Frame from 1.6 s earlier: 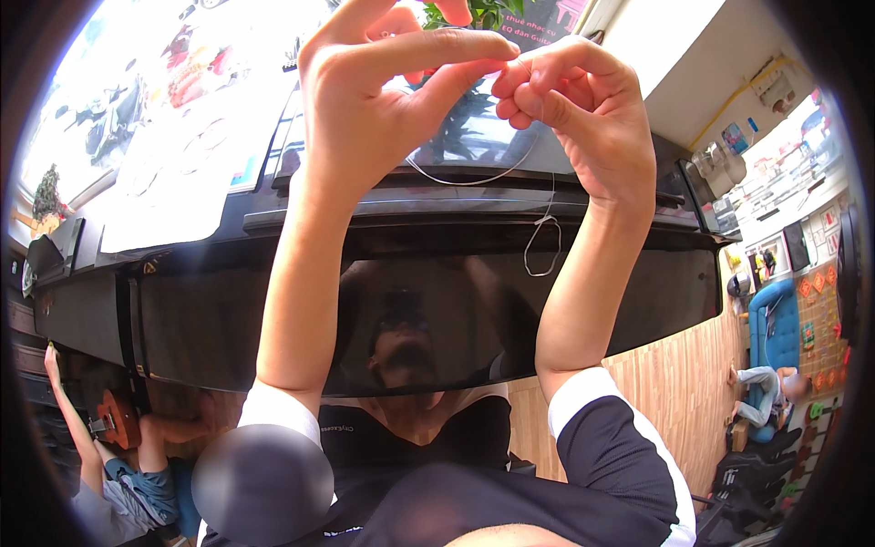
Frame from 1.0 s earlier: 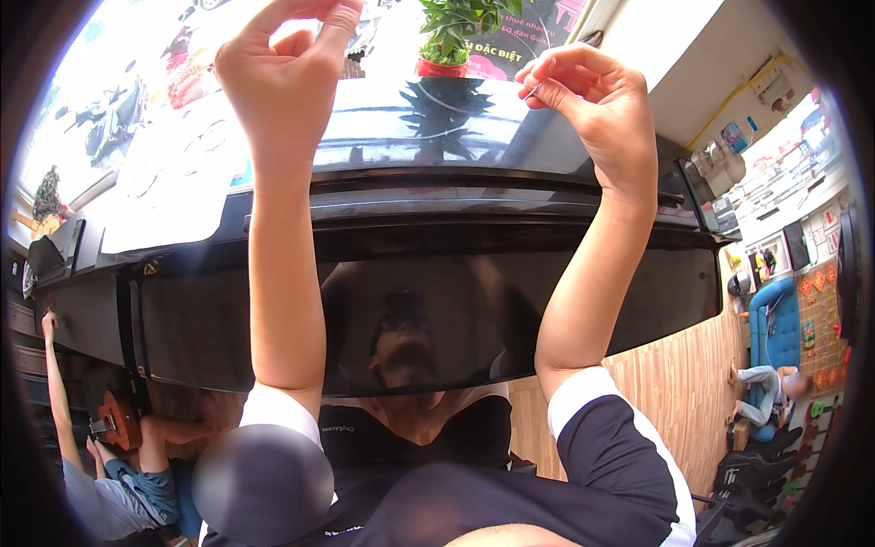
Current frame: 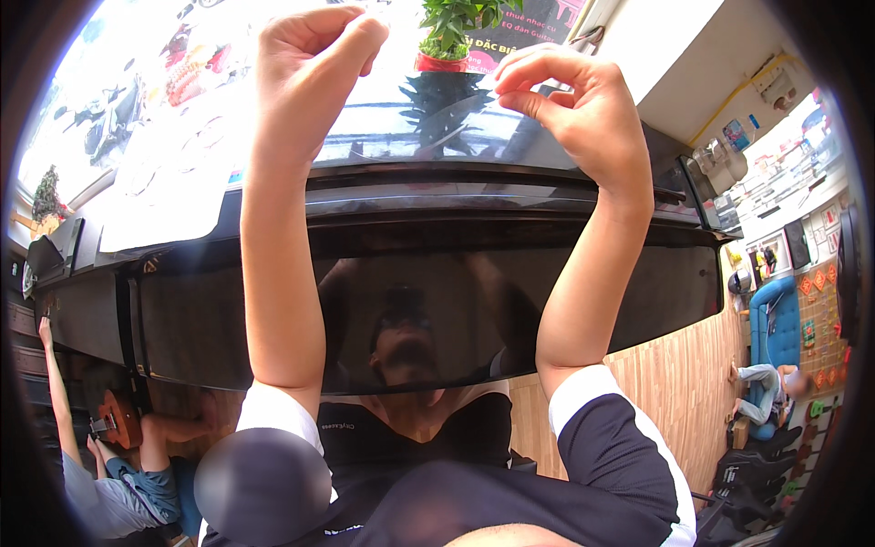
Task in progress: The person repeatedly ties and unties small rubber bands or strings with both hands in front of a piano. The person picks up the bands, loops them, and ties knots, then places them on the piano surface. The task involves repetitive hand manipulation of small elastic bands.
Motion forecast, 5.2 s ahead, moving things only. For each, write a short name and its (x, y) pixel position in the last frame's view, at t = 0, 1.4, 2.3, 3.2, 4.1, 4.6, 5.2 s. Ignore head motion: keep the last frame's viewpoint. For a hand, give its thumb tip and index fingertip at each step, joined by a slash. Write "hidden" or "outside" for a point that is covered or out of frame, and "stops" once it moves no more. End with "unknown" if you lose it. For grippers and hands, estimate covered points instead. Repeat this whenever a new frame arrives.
thin silver guitar string: (458, 130) (515, 174) (481, 25) (497, 213) (485, 197) (476, 199) (520, 184)
left hand: (364, 25)/(362, 64) (385, 85)/(360, 70) (449, 32)/(475, 74) (431, 42)/(436, 69) (421, 50)/(416, 45) (352, 33)/(360, 31) (271, 18)/outside
right hand: (503, 89)/(497, 84) (522, 108)/(517, 103) (508, 50)/(510, 49) (497, 62)/(495, 60) (563, 38)/(551, 35) (644, 44)/(623, 35) (653, 62)/(636, 42)

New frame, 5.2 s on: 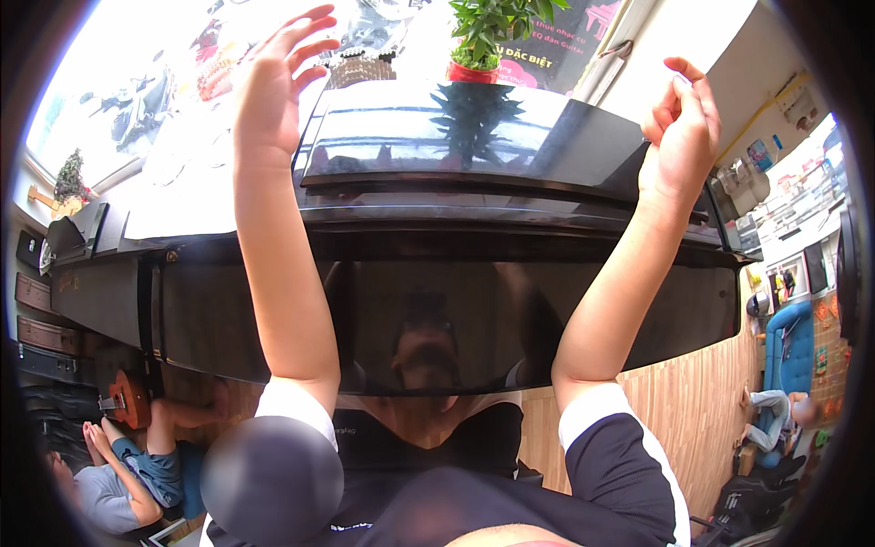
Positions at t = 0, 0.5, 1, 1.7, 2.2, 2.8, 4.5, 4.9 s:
thin silver guitar string: (547, 198) (518, 47) (486, 95) (497, 143) (445, 113) (435, 176) (348, 259) (341, 271)
left hand: (305, 21)/(322, 3) (438, 48)/(443, 40) (468, 69)/(452, 75) (466, 121)/(467, 113) outside (400, 46)/(386, 60) (302, 124)/(311, 106) (288, 142)/(298, 135)
right hand: (679, 81)/(663, 61) (576, 72)/(559, 53) (517, 116)/(503, 123) (512, 136)/(493, 134) (496, 193)/(480, 195) (422, 281)/(419, 276) (448, 257)/(441, 251) (439, 258)/(438, 251)

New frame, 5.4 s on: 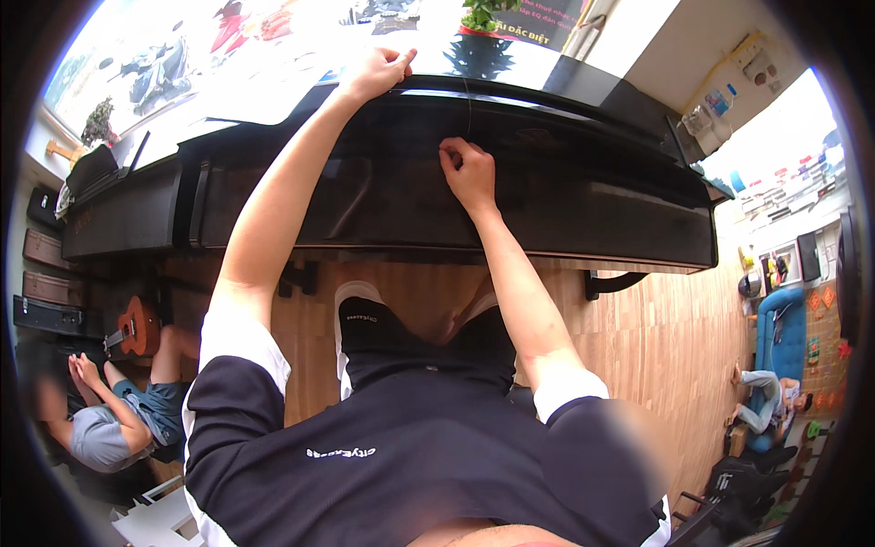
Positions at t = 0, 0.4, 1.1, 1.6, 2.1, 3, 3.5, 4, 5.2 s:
thin silver guitar string: (468, 98) (514, 96) (510, 92) (510, 92) (510, 92) hidden hidden hidden hidden
bronze wound guitar string: hidden hidden hidden (291, 72) (322, 117) (447, 303) (430, 318) (431, 312) (428, 298)
left hand: (420, 54)/(407, 71) (448, 55)/(439, 64) (259, 101)/(253, 102) (288, 77)/(294, 75) (315, 106)/(319, 104) (428, 300)/(430, 287) (414, 314)/(425, 310) (417, 307)/(422, 287) (372, 286)/(367, 281)
right hand: (443, 153)/(445, 147) (440, 152)/(442, 145) (438, 174)/(462, 187) (437, 178)/(455, 187) (434, 175)/(449, 184) (465, 296)/(458, 302) (444, 306)/(432, 301) (446, 297)/(433, 302) (458, 290)/(448, 298)

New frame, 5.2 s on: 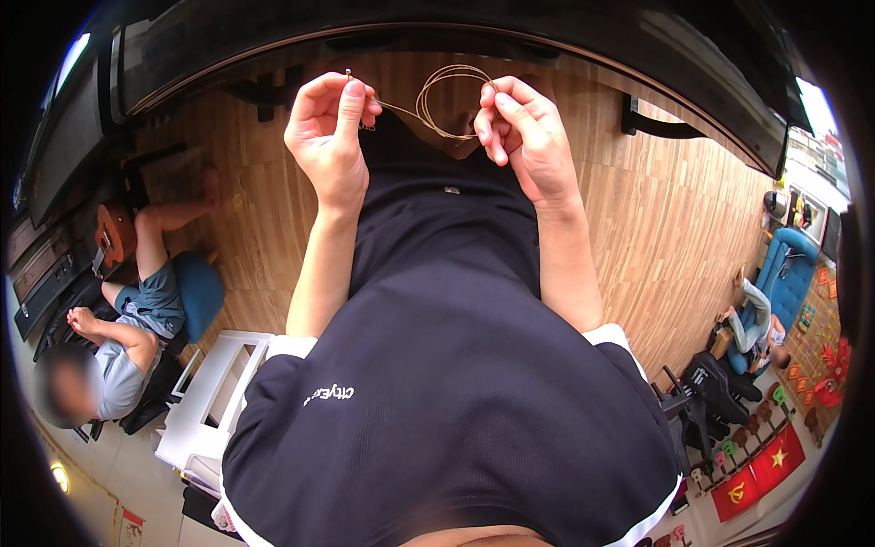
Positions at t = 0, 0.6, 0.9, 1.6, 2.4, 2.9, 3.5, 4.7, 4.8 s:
bronze wound guitar string: (453, 101) (453, 112) (455, 103) (472, 84) (459, 179) (487, 134) (471, 138) (461, 156) (464, 161)
left hand: (359, 86)/(352, 79) (440, 112)/(449, 103) (448, 114)/(459, 106) (409, 92)/(416, 82) (453, 157)/(457, 147) (453, 148)/(461, 144) (449, 150)/(451, 150) (442, 110)/(457, 115) (432, 110)/(444, 116)
right hand: (499, 92)/(483, 103) (480, 106)/(466, 120) (485, 99)/(469, 113) (520, 84)/(513, 111) (457, 144)/(452, 148) (507, 88)/(494, 112) (487, 97)/(480, 124) (467, 115)/(464, 139) (462, 125)/(459, 141)

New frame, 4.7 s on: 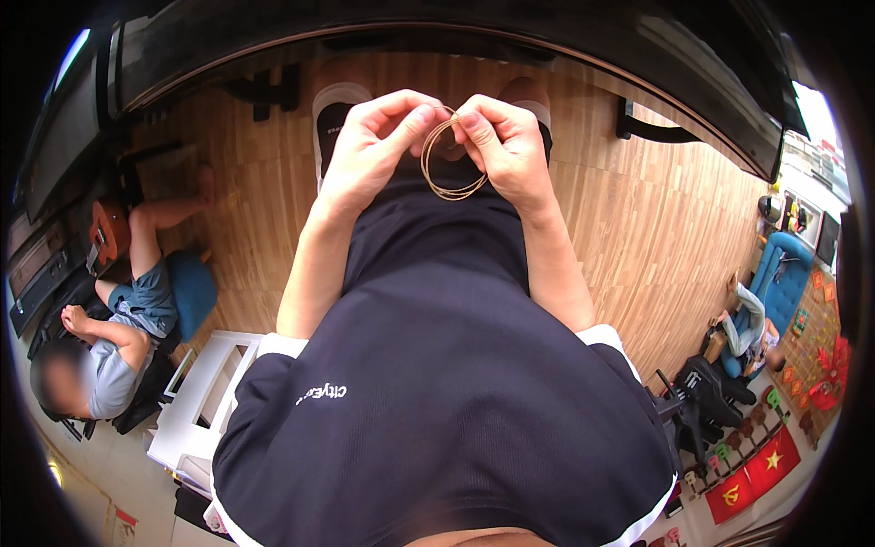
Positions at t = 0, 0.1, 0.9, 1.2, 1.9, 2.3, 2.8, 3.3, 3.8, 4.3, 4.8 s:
bronze wound guitar string: (453, 157) (455, 162) (455, 182) (431, 178) (443, 178) (454, 228) (466, 150) (415, 94) (430, 91) (445, 74) (541, 72)
left hand: (433, 110)/(449, 116) (424, 111)/(436, 117) (421, 113)/(428, 113) (413, 107)/(421, 108) (418, 116)/(428, 111) (443, 206)/(455, 185) (387, 138)/(397, 128) (218, 120)/(231, 119) (198, 140)/(205, 145) (213, 137)/(220, 145) (265, 114)/(272, 106)
right hand: (458, 116)/(455, 140) (454, 126)/(451, 142) (463, 132)/(454, 130) (470, 131)/(459, 134) (465, 128)/(457, 140) (448, 153)/(451, 165) (500, 127)/(494, 143) (568, 123)/(556, 134) (646, 116)/(622, 118) (628, 101)/(610, 108) (580, 98)/(568, 106)

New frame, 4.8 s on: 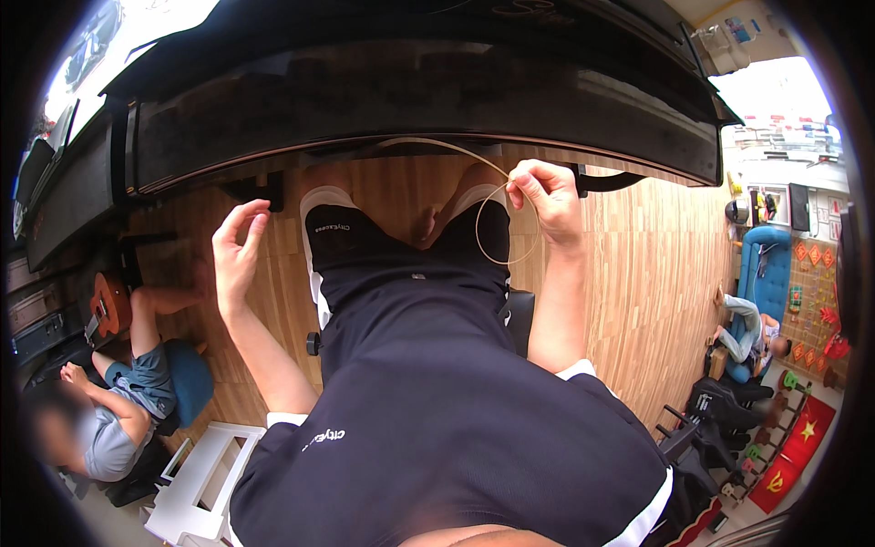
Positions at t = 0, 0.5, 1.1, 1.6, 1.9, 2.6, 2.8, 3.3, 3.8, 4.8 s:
bronze wound guitar string: (481, 161) (459, 258) (399, 239) (552, 116) (626, 38) (568, 9) (564, 9) (553, 10) (553, 8) (560, 44)
left hand: (266, 213)/(271, 206) (431, 227)/(437, 222) (329, 172)/(339, 166) (435, 99)/(436, 94) (479, 49)/(482, 44) (468, 49)/(471, 50) (471, 49)/(475, 47) (475, 52)/(478, 40) (469, 51)/(473, 41) (485, 41)/(484, 41)
right hand: (514, 176)/(507, 184) (451, 206)/(451, 216) (493, 235)/(483, 230) (692, 160)/(684, 156) (800, 111)/(795, 104) outside outside outside outside outside

